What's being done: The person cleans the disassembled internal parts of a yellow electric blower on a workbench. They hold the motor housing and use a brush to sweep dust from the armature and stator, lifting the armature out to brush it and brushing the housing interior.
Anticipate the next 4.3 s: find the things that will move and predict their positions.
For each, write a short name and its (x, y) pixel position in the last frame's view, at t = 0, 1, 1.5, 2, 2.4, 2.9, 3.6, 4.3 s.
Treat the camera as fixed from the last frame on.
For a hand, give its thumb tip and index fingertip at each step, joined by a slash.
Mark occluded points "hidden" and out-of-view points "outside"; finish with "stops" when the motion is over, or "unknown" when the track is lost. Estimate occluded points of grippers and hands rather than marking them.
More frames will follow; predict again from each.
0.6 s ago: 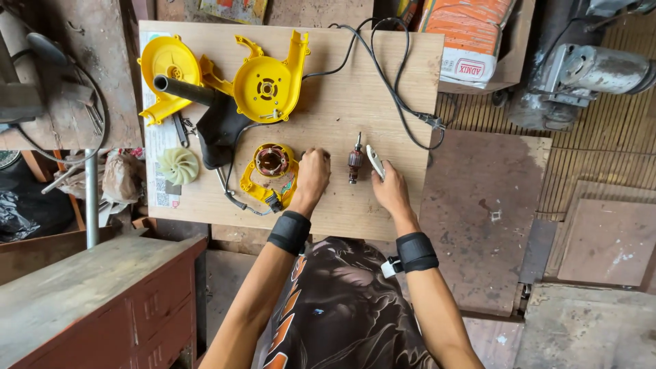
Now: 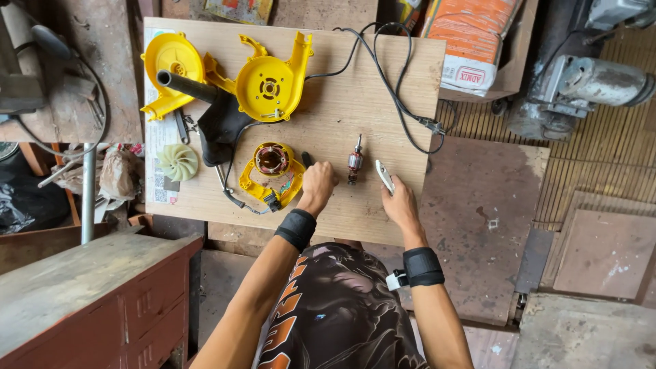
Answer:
white-handled paintbrush: (384, 176) (370, 176) (278, 174) (285, 168) (286, 167) (283, 164) (310, 171) (293, 171)
yellow motor housing with copper stator: (273, 173) (258, 172) (257, 177) (254, 174) (258, 174) (261, 174) (258, 182) (257, 186)
left hand: (336, 178)/(326, 177) (275, 180)/(266, 160) (245, 181)/(241, 148) (241, 180)/(233, 148) (241, 181)/(235, 148) (246, 178)/(241, 146) (239, 185)/(235, 157) (257, 184)/(243, 158)
right hand: (383, 185)/(387, 181) (364, 180)/(369, 176) (268, 182)/(279, 173) (276, 172)/(282, 173) (281, 170)/(285, 169) (280, 167)/(284, 164) (302, 164)/(307, 159) (279, 169)/(292, 164)

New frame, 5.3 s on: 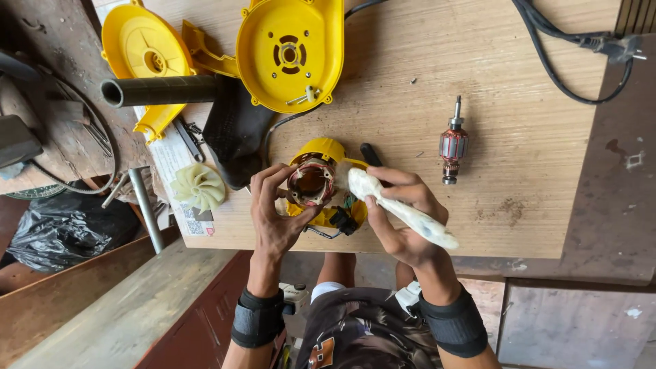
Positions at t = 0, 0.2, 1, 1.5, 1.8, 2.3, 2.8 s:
white-handled paintbrush: (395, 206) (395, 194) (380, 207) (371, 230) (354, 221) (374, 238) (412, 222)
yellow motor housing with copper stator: (321, 184) (322, 187) (320, 186) (327, 185) (328, 193) (335, 197) (341, 198)
left hand: (317, 202)/(293, 165) (316, 200)/(291, 165) (319, 205)/(300, 159) (325, 209)/(309, 163) (329, 224)/(315, 177) (331, 234)/(312, 190) (334, 237)/(325, 197)
right hand: (371, 202)/(388, 192) (371, 190)/(391, 178) (358, 202)/(374, 192) (370, 217)/(362, 210) (350, 226)/(339, 165) (364, 235)/(349, 188) (395, 212)/(387, 185)

